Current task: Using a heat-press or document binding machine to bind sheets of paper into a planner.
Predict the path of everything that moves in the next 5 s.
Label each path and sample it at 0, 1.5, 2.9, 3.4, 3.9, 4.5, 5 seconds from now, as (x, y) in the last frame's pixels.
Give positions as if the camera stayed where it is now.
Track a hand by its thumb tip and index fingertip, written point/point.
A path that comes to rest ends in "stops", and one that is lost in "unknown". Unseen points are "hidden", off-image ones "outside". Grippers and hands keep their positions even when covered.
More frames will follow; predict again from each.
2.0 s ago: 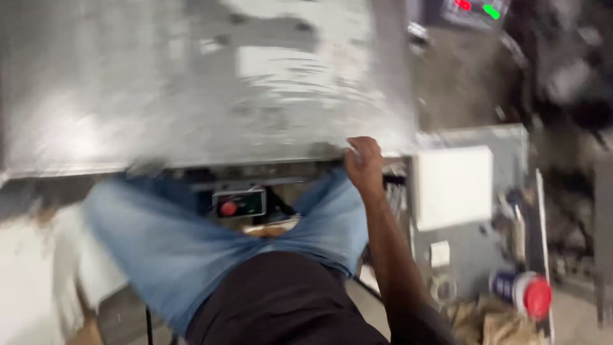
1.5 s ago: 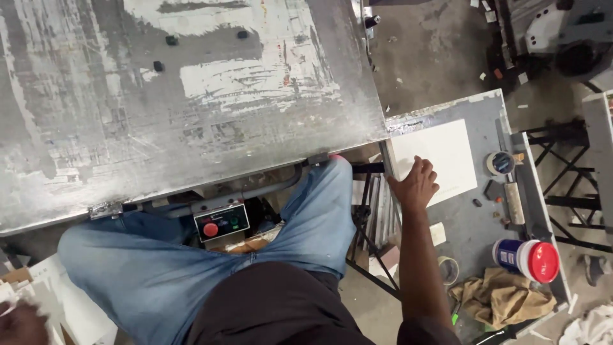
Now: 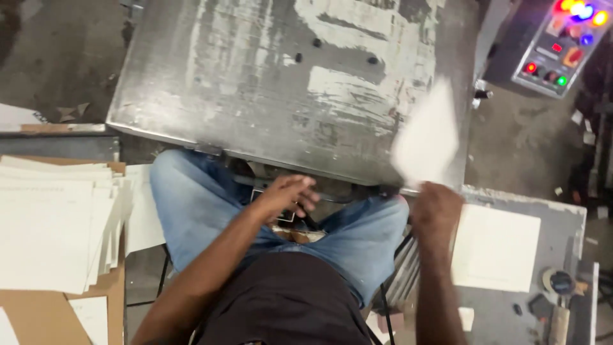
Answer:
thin bunch of white planner sheets: (426, 136) (344, 129) (337, 130) (356, 120) (349, 107) (337, 105) (336, 105)
left hand: (305, 180)/(313, 182) (286, 115)/(286, 105) (282, 130)/(282, 123) (296, 86)/(293, 60) (309, 135)/(313, 135) (300, 136)/(302, 124) (301, 141)/(297, 121)
right hand: (424, 194)/(422, 189) (379, 151)/(387, 138) (394, 146)/(396, 132) (400, 155)/(393, 154) (378, 142)/(374, 138) (369, 140)/(373, 131) (368, 137)/(372, 130)

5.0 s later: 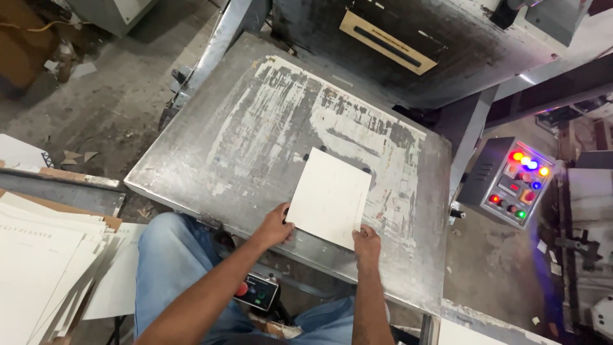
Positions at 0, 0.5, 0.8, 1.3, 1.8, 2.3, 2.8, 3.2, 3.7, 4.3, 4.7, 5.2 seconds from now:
thin bunch of white planner sheets: (329, 197) (329, 199) (329, 199) (329, 197) (342, 201) (337, 198) (331, 195) (332, 197) (355, 201) stops
thin bunch of white planner sheets: (479, 335) (479, 335) (479, 335) (479, 335) (479, 335) (479, 335) (479, 335) (479, 335) (479, 335) (479, 335) outside outside
left hand: (293, 224)/(292, 205) (291, 225)/(288, 208) (279, 232)/(279, 225) (263, 311)/(261, 307) (261, 322)/(257, 317) (259, 318)/(255, 314) (258, 319)/(256, 311) (258, 316)/(258, 310) (259, 317)/(255, 309) (255, 312)/(257, 307) (258, 309)/(260, 304) (257, 305)/(258, 301)
right hand: (355, 232)/(360, 226) (356, 231)/(358, 227) (354, 230)/(358, 224) (351, 229)/(357, 218) (348, 233)/(361, 223) (344, 232)/(358, 220) (343, 228)/(358, 217) (343, 227)/(360, 217) (375, 210)/(393, 199) outside outside outside

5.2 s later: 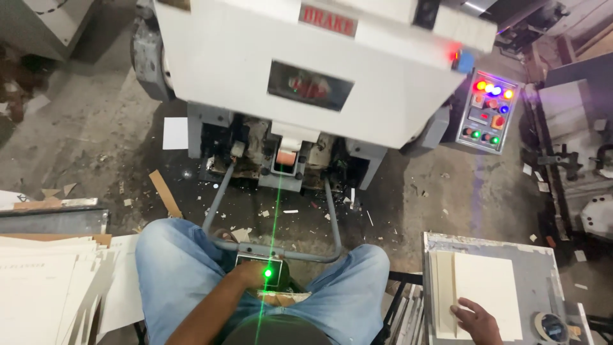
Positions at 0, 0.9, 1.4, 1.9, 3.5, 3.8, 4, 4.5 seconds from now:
thin bunch of white planner sheets: (308, 148) (308, 148) (308, 148) (313, 165) (294, 208) (281, 209) (220, 194) outside
thin bunch of white planner sheets: (484, 295) (481, 295) (484, 296) (481, 291) hidden (441, 230) (356, 187) (299, 193)
left hand: (263, 280)/(264, 277) (263, 280)/(262, 273) (279, 207)/(278, 204) (312, 159)/(310, 146) (266, 227)/(268, 231) (256, 229)/(263, 226) (201, 233)/(208, 230) outside

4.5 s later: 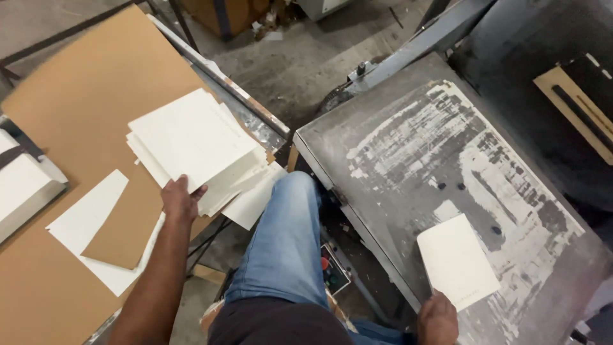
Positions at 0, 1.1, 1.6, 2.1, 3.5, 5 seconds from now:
thin bunch of white planner sheets: (192, 139) (210, 165) stops
thin bunch of white planner sheets: (458, 262) (472, 244) (464, 239) (467, 238) (473, 240) (461, 238)
left hand: (183, 176)/(183, 174) (402, 236)/(403, 234) (404, 230)/(407, 226) (404, 248)/(411, 225) (398, 247)/(404, 223) (379, 254)/(379, 245)
right hand: (432, 298)/(436, 290) (441, 290)/(459, 284) (466, 277)/(463, 277) (463, 277)/(467, 274) (435, 301)/(449, 289) (455, 262)/(471, 273)

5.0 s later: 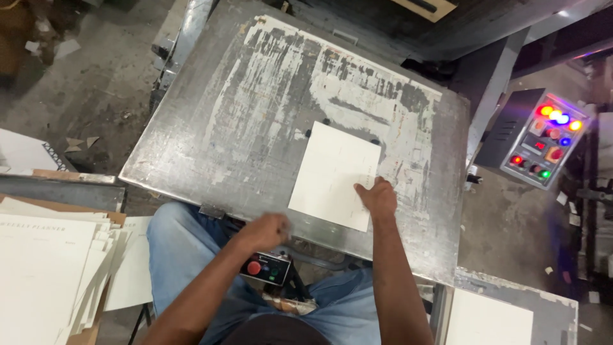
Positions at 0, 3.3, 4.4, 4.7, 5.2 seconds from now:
thin bunch of white planner sheets: (335, 175) (354, 116) (327, 174) (327, 170) (328, 178)
left hand: (286, 229)/(283, 218) (134, 256)/(121, 239) (290, 276)/(291, 271) (284, 264)/(286, 261) (280, 247)/(284, 250)
right hand: (355, 186)/(373, 184) (383, 304)/(390, 297) (357, 179)/(358, 172) (343, 134)/(346, 124) (342, 143)/(343, 135)

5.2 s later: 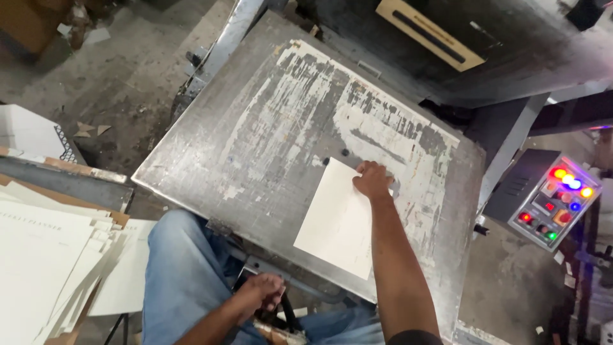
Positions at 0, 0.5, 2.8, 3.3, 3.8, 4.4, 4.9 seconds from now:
thin bunch of white planner sheets: (338, 218) (314, 262) hidden hidden hidden hidden hidden
thin bunch of white planner sheets: outside outside outside outside outside (493, 312) (320, 253)
left hand: (277, 283)/(281, 287) (279, 271)/(285, 268) (156, 232)/(154, 227) (230, 272)/(227, 266) (241, 282)/(242, 271) (286, 290)/(292, 286) (291, 275)/(298, 279)
right hand: (355, 182)/(357, 174) (337, 223)/(339, 212) outside outside outside outside (326, 309)/(326, 295)

